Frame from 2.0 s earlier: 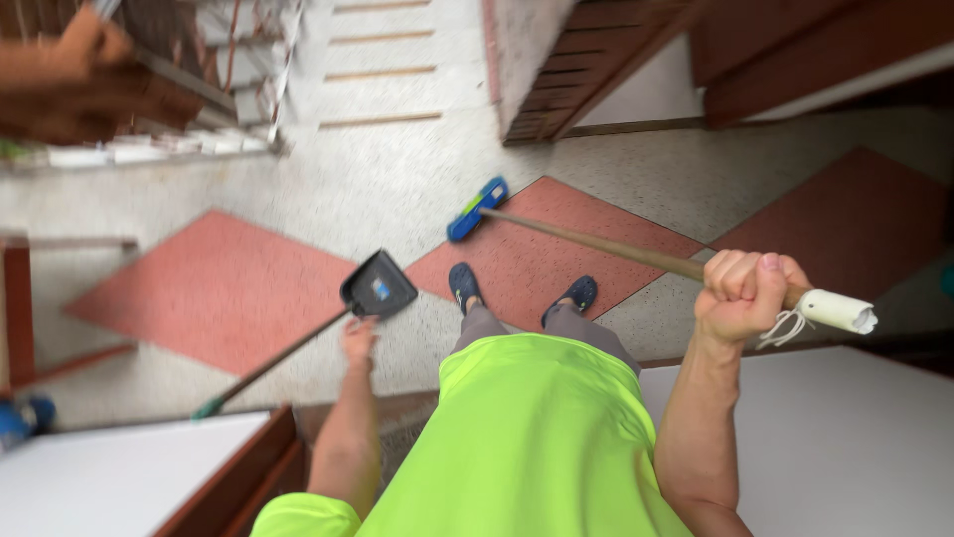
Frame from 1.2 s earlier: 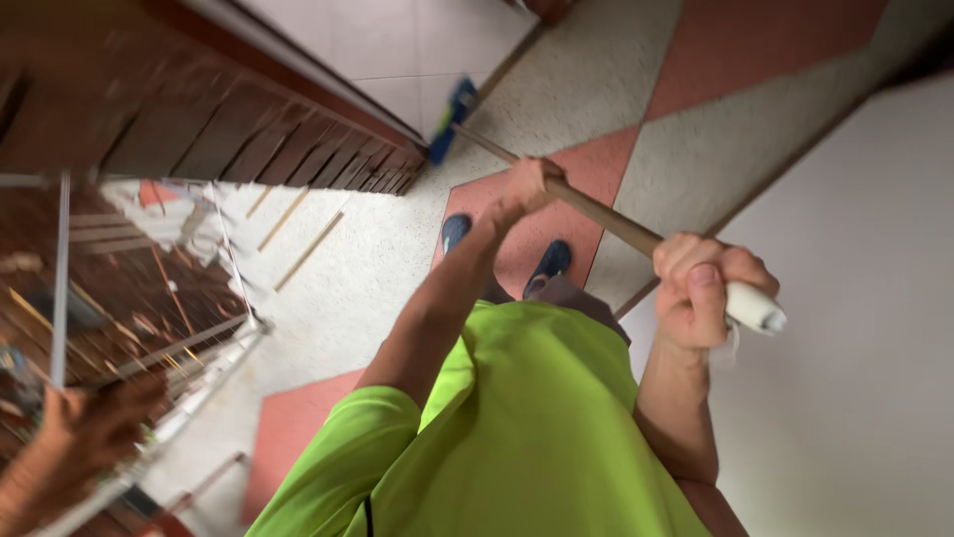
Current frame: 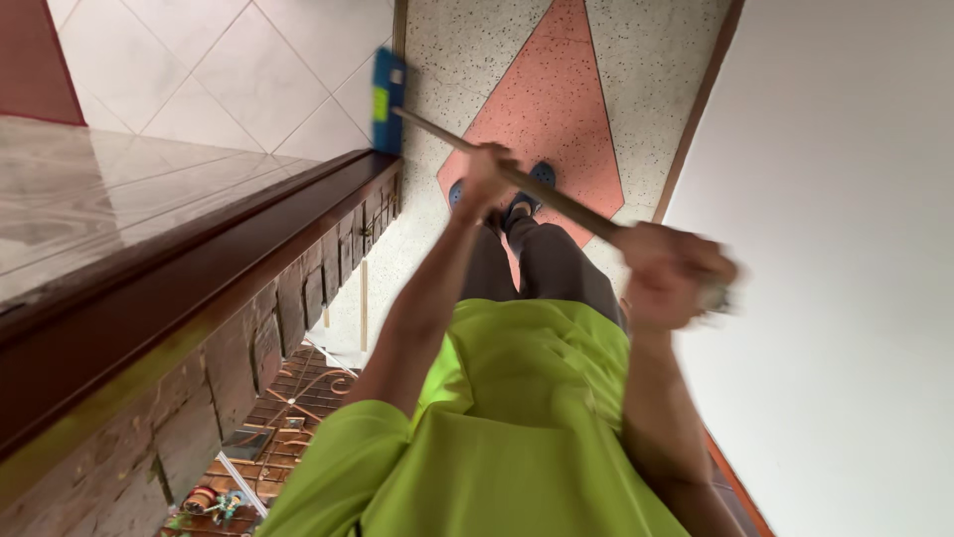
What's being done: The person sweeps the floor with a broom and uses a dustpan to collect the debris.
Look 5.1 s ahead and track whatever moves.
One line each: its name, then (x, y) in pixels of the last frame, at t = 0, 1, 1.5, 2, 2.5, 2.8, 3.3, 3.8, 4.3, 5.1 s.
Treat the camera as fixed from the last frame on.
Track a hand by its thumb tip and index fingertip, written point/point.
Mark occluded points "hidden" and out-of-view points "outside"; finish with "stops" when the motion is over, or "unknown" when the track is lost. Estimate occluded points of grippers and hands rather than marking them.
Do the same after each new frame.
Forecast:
blue broom with wooden handle: (531, 185) (640, 123) (560, 87) (697, 119) outside outside (475, 136) outside (498, 78) outside
left hand: (520, 162)/(517, 162) (615, 106)/(615, 111) (531, 64)/(527, 75) (631, 103)/(632, 107) outside outside (490, 156)/(468, 148) outside (505, 86)/(496, 78) outside
right hand: (687, 259)/(700, 254) (859, 197)/(868, 209) (705, 120)/(710, 151) outside (712, 37)/(682, 74) outside (428, 231)/(393, 263) (530, 7)/outside (492, 114)/(459, 124) outside

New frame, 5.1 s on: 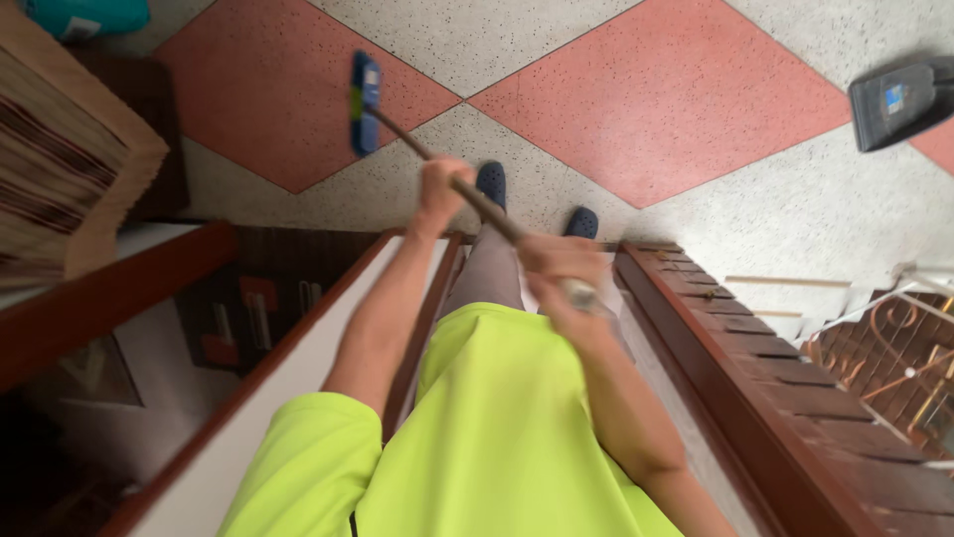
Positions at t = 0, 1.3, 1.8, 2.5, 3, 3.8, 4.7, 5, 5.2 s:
blue broom with wooden handle: (477, 200) (565, 166) (445, 98) (412, 44) (534, 60) (658, 158) (618, 226) (752, 235) (700, 243)
left hand: (469, 170)/(465, 186) (572, 145)/(559, 159) (453, 79)/(445, 99) (423, 40)/(419, 57) (548, 66)/(533, 77) (649, 154)/(629, 149) (590, 190)/(579, 199) (714, 196)/(693, 210) (661, 205)/(653, 221)
right hand: (530, 275)/(549, 291) (670, 300)/(693, 328) (511, 143)/(522, 169) (516, 100)/(528, 123) (618, 136)/(612, 153) (786, 309)/(768, 335) (737, 347)/(760, 364) outside outside

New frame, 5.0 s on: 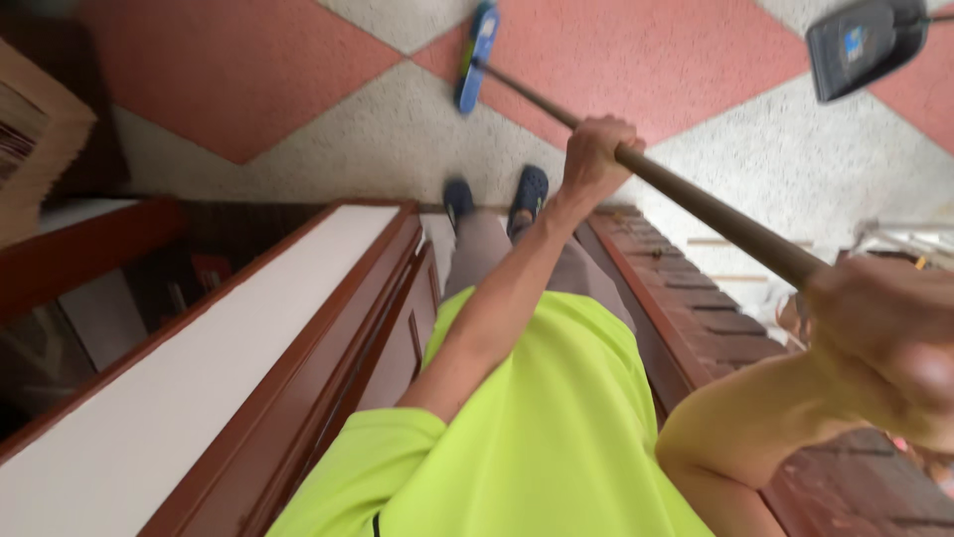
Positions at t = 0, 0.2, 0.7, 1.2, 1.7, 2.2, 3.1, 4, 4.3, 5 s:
blue broom with wooden handle: (650, 172) (600, 183) (571, 153) (590, 70) (450, 52) (544, 36) (643, 132) (727, 45) (687, 30) (661, 29)
left hand: (634, 142)/(613, 158) (581, 154)/(573, 171) (559, 128)/(540, 155) (573, 58)/(556, 83) (459, 56)/(453, 70) (568, 79)/(548, 84) (612, 112)/(592, 110) (659, 29)/(656, 33) (632, 27)/(628, 17) (631, 28)/(637, 24)
right hand: (830, 321)/(852, 347) (818, 282)/(831, 308) (717, 150)/(730, 188) (938, 48)/(866, 99) (512, 51)/(503, 82) (606, 65)/(605, 150) (785, 300)/(754, 319) (863, 167)/(788, 200) (808, 113)/(730, 130) (704, 141)/(646, 149)

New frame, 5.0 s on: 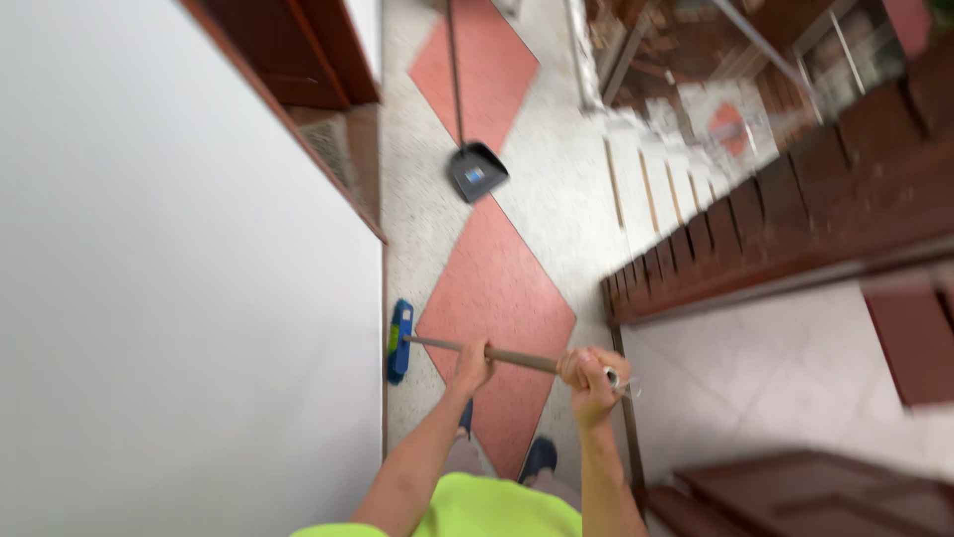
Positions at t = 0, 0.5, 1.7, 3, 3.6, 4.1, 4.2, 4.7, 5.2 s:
blue broom with wooden handle: (507, 357) (502, 373) (541, 398) (524, 361) (510, 366) (518, 339) (488, 304) (517, 372) (491, 367)
left hand: (494, 352)/(492, 349) (498, 360)/(491, 359) (520, 383)/(511, 387) (513, 351)/(508, 355) (506, 358)/(507, 353) (510, 330)/(507, 333) (488, 300)/(484, 302) (530, 368)/(513, 377) (487, 360)/(485, 365)
right hand: (585, 357)/(591, 385) (541, 364)/(547, 390) (621, 443)/(630, 468) (570, 398)/(553, 424) (538, 394)/(523, 411) (565, 377)/(550, 404) (523, 338)/(509, 360) (529, 389)/(528, 412) (549, 398)/(549, 418)

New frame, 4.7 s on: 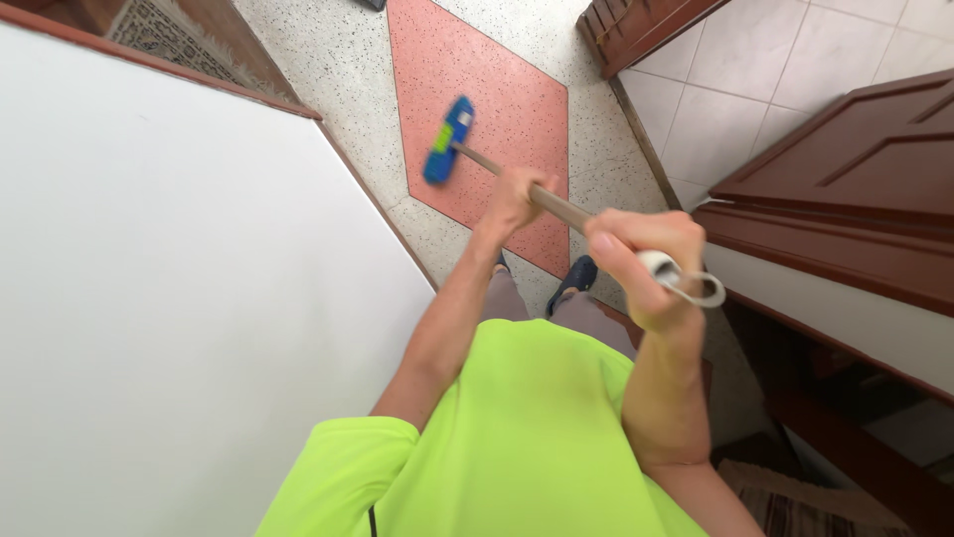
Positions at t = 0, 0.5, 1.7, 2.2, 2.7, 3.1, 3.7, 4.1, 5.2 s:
blue broom with wooden handle: (552, 203) (521, 211) (666, 189) (625, 259) (635, 190) (616, 185) (499, 130) (506, 197) (552, 249)
left hand: (553, 181)/(539, 200) (504, 196)/(505, 203) (625, 170)/(625, 188) (590, 248)/(590, 256) (595, 163)/(602, 176) (560, 171)/(562, 189) (479, 129)/(479, 137) (509, 200)/(504, 201) (546, 210)/(534, 218)
right hand: (600, 238)/(605, 258) (624, 232)/(626, 248) (830, 179)/(849, 184) (747, 226)/(770, 227) (792, 203)/(800, 211) (850, 119)/(864, 130) (606, 140)/(605, 161) (571, 256)/(585, 263) (585, 304)/(571, 308)

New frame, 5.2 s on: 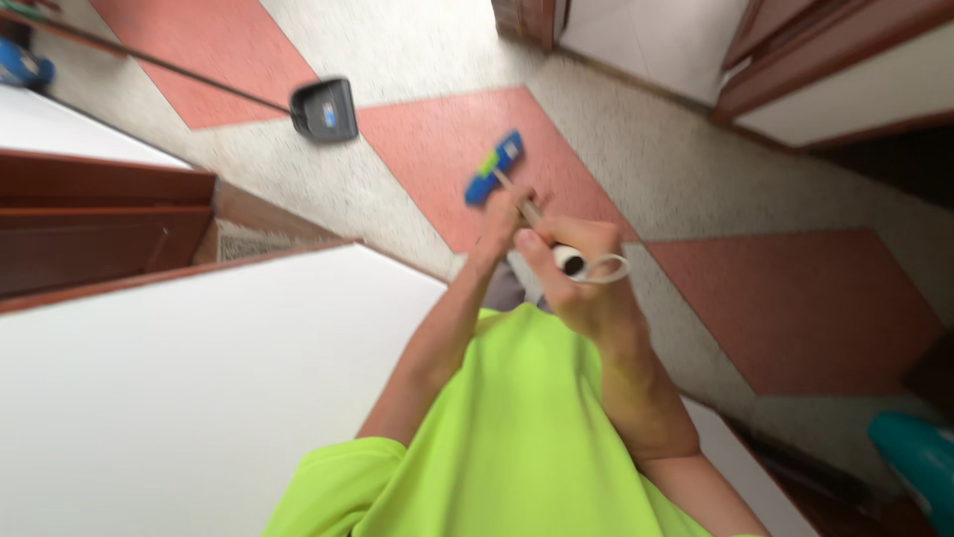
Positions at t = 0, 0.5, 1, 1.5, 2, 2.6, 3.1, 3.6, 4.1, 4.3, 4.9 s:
blue broom with wooden handle: (531, 215) (443, 109) (426, 143) (382, 64) (366, 99) (385, 94) (428, 109) (437, 180) (377, 109) (420, 150) (382, 84)
left hand: (532, 188)/(528, 202) (464, 100)/(448, 109) (453, 172)/(464, 168) (426, 88)/(423, 83) (420, 132)/(407, 126) (429, 127)/(428, 120) (461, 144)/(463, 139) (465, 204)/(470, 203) (406, 115)/(400, 108) (439, 163)/(446, 149) (421, 105)/(423, 106)
right hand: (527, 235)/(526, 247) (446, 120)/(440, 135) (381, 127)/(383, 138) (343, 99)/(339, 99) (274, 73)/(275, 97) (317, 99)/(320, 106) (370, 136)/(370, 156) (357, 204)/(352, 232) (329, 132)/(345, 154) (376, 157)/(387, 161) (320, 103)/(323, 117)

